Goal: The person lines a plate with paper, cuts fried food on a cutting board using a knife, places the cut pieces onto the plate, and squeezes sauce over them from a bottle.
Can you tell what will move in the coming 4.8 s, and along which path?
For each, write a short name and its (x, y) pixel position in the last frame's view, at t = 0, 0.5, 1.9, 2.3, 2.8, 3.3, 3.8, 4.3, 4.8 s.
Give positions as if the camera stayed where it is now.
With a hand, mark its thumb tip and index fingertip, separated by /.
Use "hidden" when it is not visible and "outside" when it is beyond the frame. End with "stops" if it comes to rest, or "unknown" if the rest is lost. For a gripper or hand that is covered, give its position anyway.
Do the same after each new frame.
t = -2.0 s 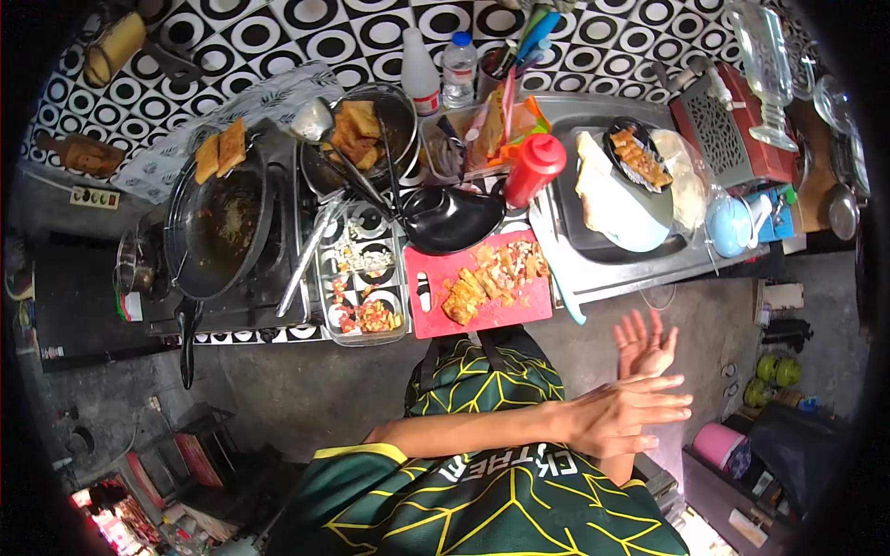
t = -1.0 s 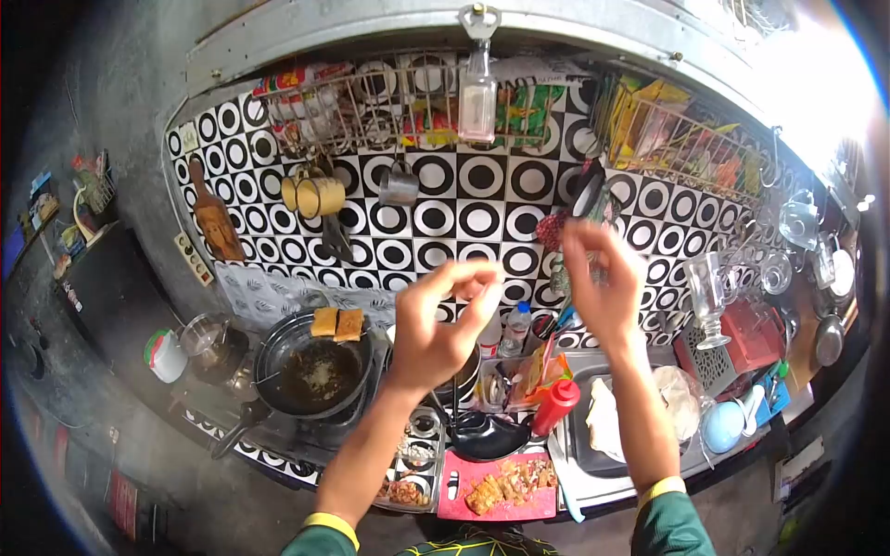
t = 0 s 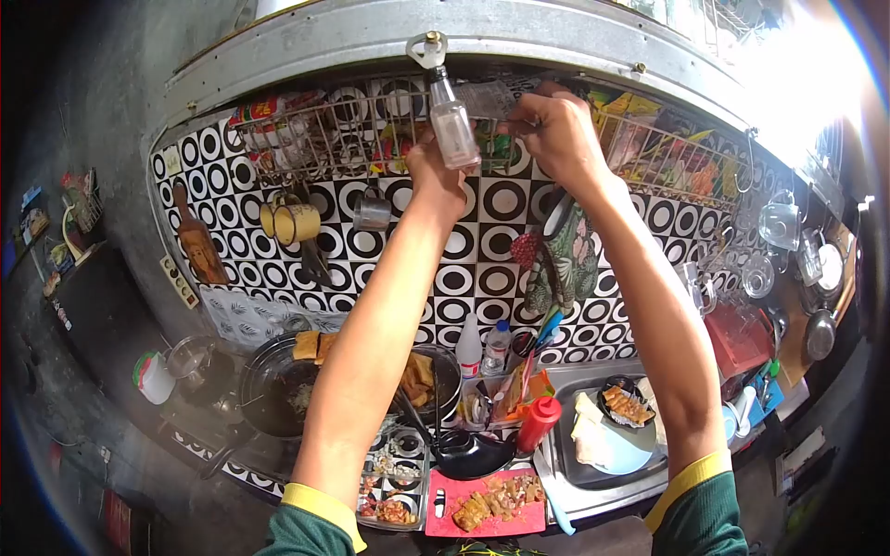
printed paper liner: (489, 100) (584, 233) (489, 458) (487, 454) (487, 456) (481, 453) (487, 457) (477, 457) (465, 459)
left hand: (436, 122)/(450, 117) (448, 136)/(446, 129) (478, 482)/(473, 470) (466, 477)/(461, 462) (465, 481)/(468, 471) (471, 478)/(465, 465) (478, 486)/(476, 471) (472, 485)/(476, 471) (502, 479)/(510, 473)
right hand: (520, 130)/(517, 119) (583, 303)/(590, 294) (505, 452)/(510, 451) (491, 474)/(487, 467) (481, 481)/(480, 463) (482, 472)/(488, 457) (493, 487)/(499, 465) (487, 482)/(486, 466) (536, 488)/(534, 472)

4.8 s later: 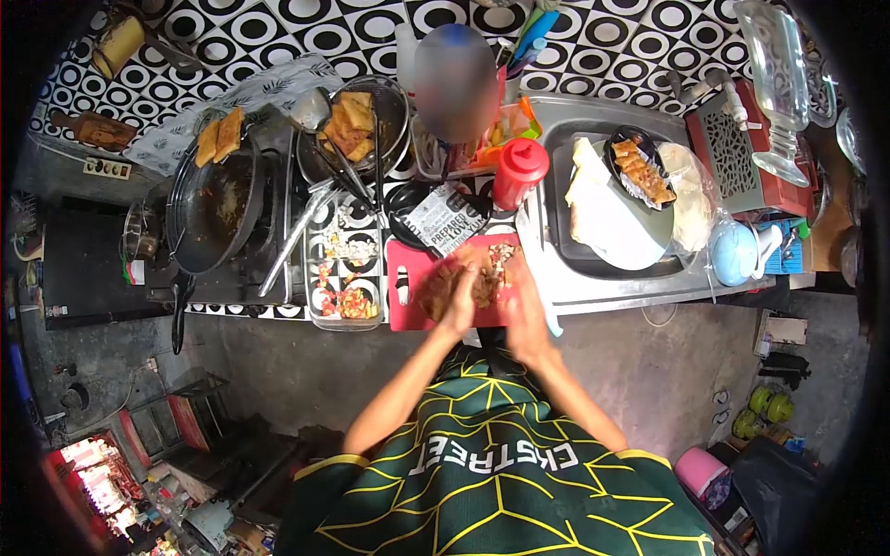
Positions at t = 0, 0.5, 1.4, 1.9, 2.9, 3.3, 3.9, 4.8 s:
knife with light blue handle: (540, 278) (537, 275) (571, 301) (573, 297) (531, 242) (530, 244) (520, 246) (552, 276)
fried roll end piece: hidden (523, 262) (527, 262) (534, 262) (468, 211) (473, 209) (466, 199) (491, 203)
left hand: (466, 263)/(480, 251) (542, 316)/(538, 297) (518, 281)/(525, 251) (527, 280)/(529, 249) (476, 229)/(470, 204) (477, 231)/(470, 204) (473, 231)/(464, 209) (506, 284)/(506, 241)
right hand: (505, 294)/(506, 262) (554, 309)/(566, 296) (604, 337)/(605, 322) (609, 331)/(606, 312) (566, 280)/(568, 259) (561, 290)/(564, 269) (549, 290)/(553, 273) (580, 317)/(584, 298)

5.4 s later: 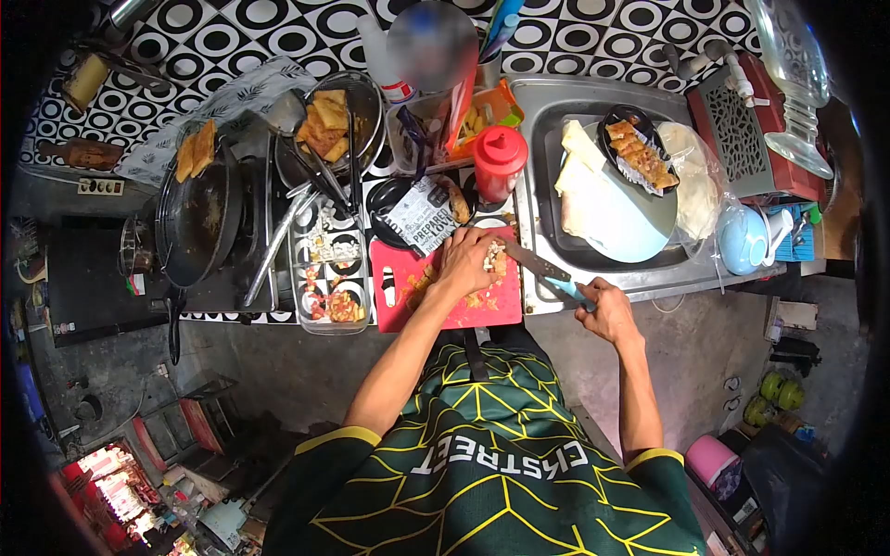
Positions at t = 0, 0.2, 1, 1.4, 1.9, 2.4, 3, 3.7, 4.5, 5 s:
knife with light blue handle: (547, 272) (555, 273) (530, 322) (520, 316) (513, 300) (515, 298) (527, 300) stops
left hand: (493, 275)/(494, 233) (494, 277)/(497, 239) (494, 273)/(501, 240) (497, 272)/(501, 238) (496, 272)/(502, 239) (494, 268)/(499, 236) (509, 271)/(512, 239) (508, 272)/(508, 238) (445, 256)/(436, 237) (470, 251)/(466, 231)
right hand: (581, 312)/(580, 289) (590, 316)/(590, 294) (552, 373)/(552, 353) (525, 369)/(533, 352) (511, 347)/(522, 332) (518, 345)/(525, 324) (532, 348)/(537, 333) (534, 346)/(538, 333) (533, 346)/(539, 330) (533, 345)/(538, 326)

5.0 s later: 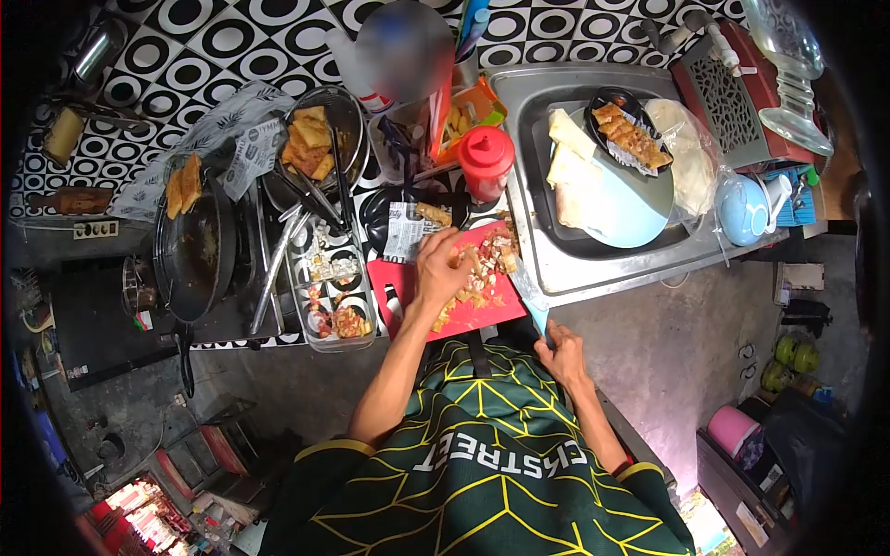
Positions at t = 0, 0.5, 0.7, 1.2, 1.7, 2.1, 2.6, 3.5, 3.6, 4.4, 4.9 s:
knife with light blue handle: (530, 296) (531, 296) (532, 297) (535, 295) (532, 291) (481, 271) (476, 257) (453, 248) (458, 247) (489, 228) (484, 235)
stuffed fried roll slice: (505, 253) (505, 259) (505, 259) (507, 258) (504, 253) (442, 234) (431, 227) (431, 221) stops
left hand: (468, 255)/(462, 235) (505, 278)/(502, 242) (504, 273)/(503, 243) (510, 270)/(508, 241) (504, 267)/(501, 236) (446, 248)/(437, 218) (432, 241)/(421, 215) (417, 260)/(409, 252) (417, 260)/(410, 252) (440, 242)/(415, 214) (442, 228)/(426, 212)
right hand: (542, 341)/(545, 321) (542, 341)/(545, 328) (542, 341)/(546, 325) (546, 341)/(551, 324) (544, 341)/(549, 318) (500, 321)/(502, 298) (501, 311)/(511, 291) (492, 295)/(494, 284) (496, 296)/(498, 282) (528, 281)/(522, 252) (523, 296)/(519, 265)

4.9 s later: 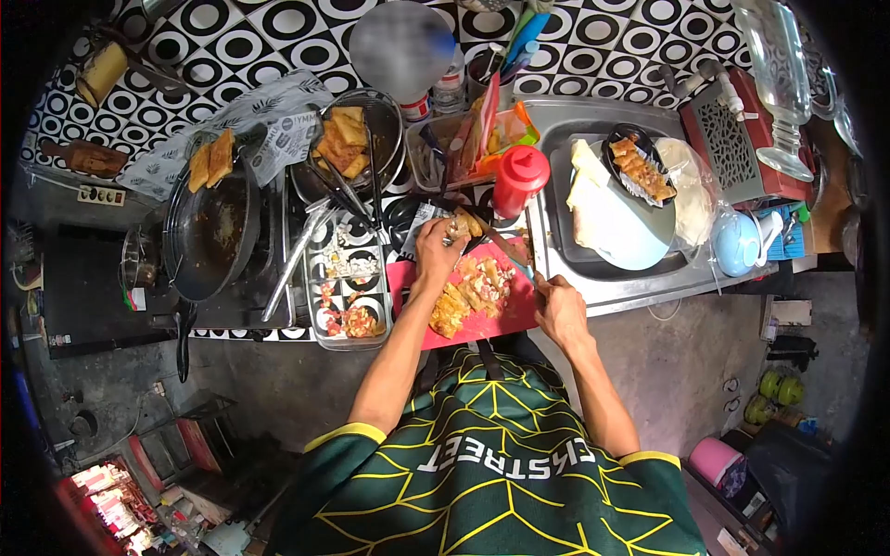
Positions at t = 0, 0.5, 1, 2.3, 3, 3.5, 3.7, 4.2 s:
knife with light blue handle: (506, 247) (554, 305) (545, 311) (529, 306) (522, 307) (527, 310) stops
left hand: (464, 239)/(450, 222) (492, 296)/(487, 270) (502, 293)/(495, 272) (498, 289)/(492, 272) (500, 285)/(494, 268) (505, 283)/(501, 267) (509, 284)/(505, 267) (508, 277)/(504, 259)
right hand: (539, 307)/(536, 277) (566, 353)/(573, 342) (552, 346)/(551, 340) (552, 343)/(551, 333) (539, 337)/(539, 329) (542, 343)/(541, 334) (546, 344)/(544, 335) (550, 341)/(547, 333)

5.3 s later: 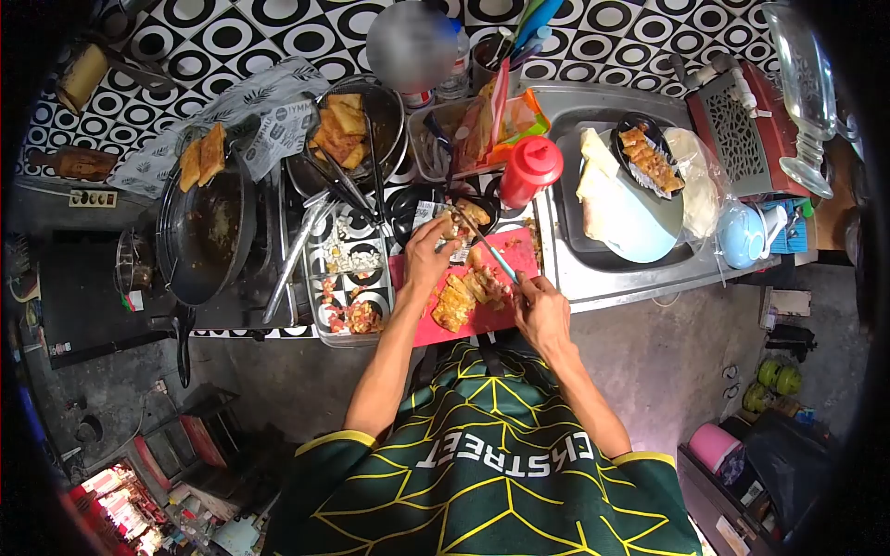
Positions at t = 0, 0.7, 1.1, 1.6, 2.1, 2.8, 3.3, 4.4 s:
knife with light blue handle: (492, 250) (484, 250) (498, 250) (547, 280) (526, 285) (529, 324) (520, 317) (461, 283)
stuffed fried roll slice: (481, 286) (481, 286) (481, 286) (481, 286) (502, 290) (502, 288) (503, 286) (435, 237)
left hand: (456, 241)/(449, 222) (452, 240)/(451, 232) (453, 235)/(452, 226) (497, 314)/(491, 276) (501, 305)/(490, 269) (496, 295)/(485, 271) (501, 298)/(490, 269) (443, 256)/(435, 236)
right hand: (517, 296)/(517, 274) (513, 295)/(514, 280) (527, 292)/(529, 278) (567, 323)/(569, 313) (558, 327)/(557, 315) (558, 357)/(558, 352) (542, 341)/(541, 333) (474, 308)/(476, 301)

